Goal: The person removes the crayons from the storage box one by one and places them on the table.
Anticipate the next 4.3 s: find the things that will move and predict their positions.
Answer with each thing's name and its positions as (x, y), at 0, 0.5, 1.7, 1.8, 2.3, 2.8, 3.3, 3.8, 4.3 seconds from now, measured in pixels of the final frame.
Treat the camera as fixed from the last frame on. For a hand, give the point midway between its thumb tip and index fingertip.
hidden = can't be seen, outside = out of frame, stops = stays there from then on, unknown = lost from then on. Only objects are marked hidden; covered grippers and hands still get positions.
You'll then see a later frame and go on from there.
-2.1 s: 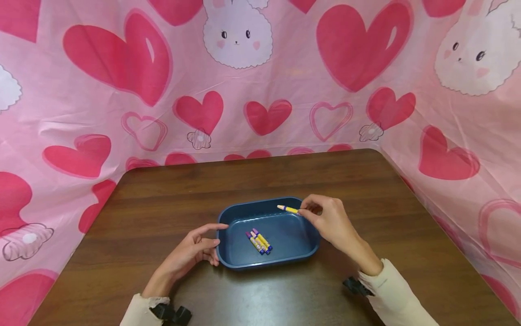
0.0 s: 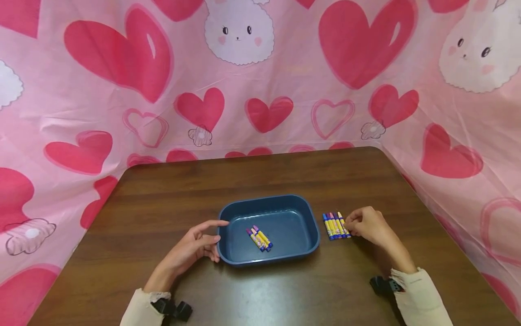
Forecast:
right hand: (348, 227) (347, 228) (335, 215) (329, 214) (298, 214) (272, 225) (264, 238) (264, 245) (264, 240)

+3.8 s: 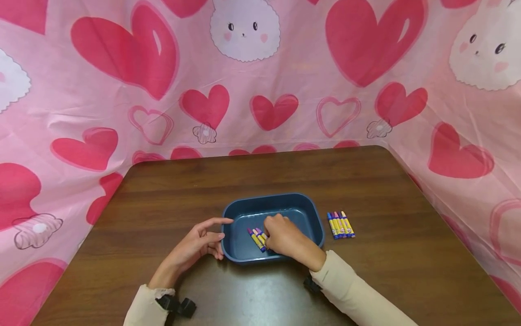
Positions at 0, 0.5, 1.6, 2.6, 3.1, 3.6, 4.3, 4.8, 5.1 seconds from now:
lilac crayon with yellow wrapper: (265, 236) (266, 232) (289, 219) (345, 214) (354, 221) stops
right hand: (268, 244) (268, 239) (293, 224) (348, 219) (358, 226) (357, 229) (357, 223) (309, 217) (280, 224)

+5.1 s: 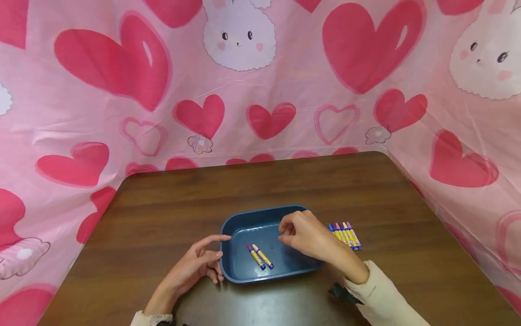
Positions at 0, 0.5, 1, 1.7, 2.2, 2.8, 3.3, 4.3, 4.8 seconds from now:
pale pink crayon with yellow wrapper: (262, 256) (262, 256) (260, 257) (263, 252) (267, 239) (296, 236) (323, 228) (360, 231) (359, 233)
right hand: (280, 239) (263, 262) (263, 263) (268, 262) (270, 246) (300, 244) (328, 236) (364, 236) (363, 239)

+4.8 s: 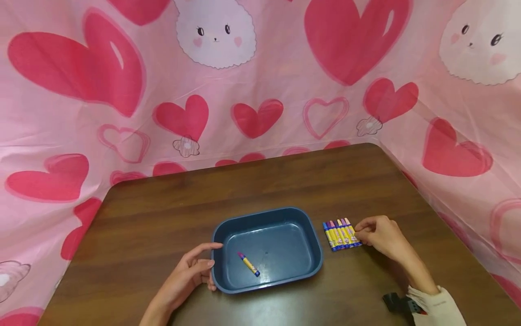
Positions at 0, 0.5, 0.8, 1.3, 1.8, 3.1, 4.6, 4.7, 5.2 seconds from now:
purple crayon with yellow wrapper: (249, 264) (249, 264) (249, 264) (249, 264) (249, 264) (245, 262) (264, 244) (268, 242) (291, 232)
right hand: (357, 237) (356, 236) (357, 236) (359, 225) (339, 219) (245, 264) (264, 252) (268, 249) (294, 239)

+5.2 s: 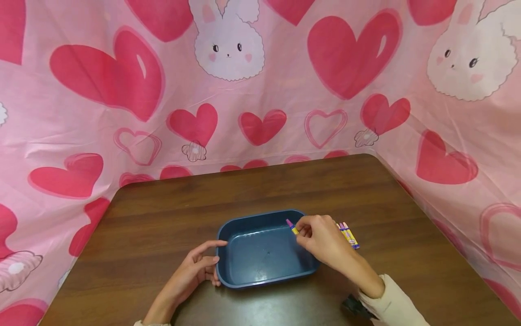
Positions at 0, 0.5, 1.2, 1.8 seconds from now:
purple crayon with yellow wrapper: (295, 231) (336, 223) (359, 233) (356, 236)
right hand: (298, 236) (338, 227) (362, 236) (358, 238)

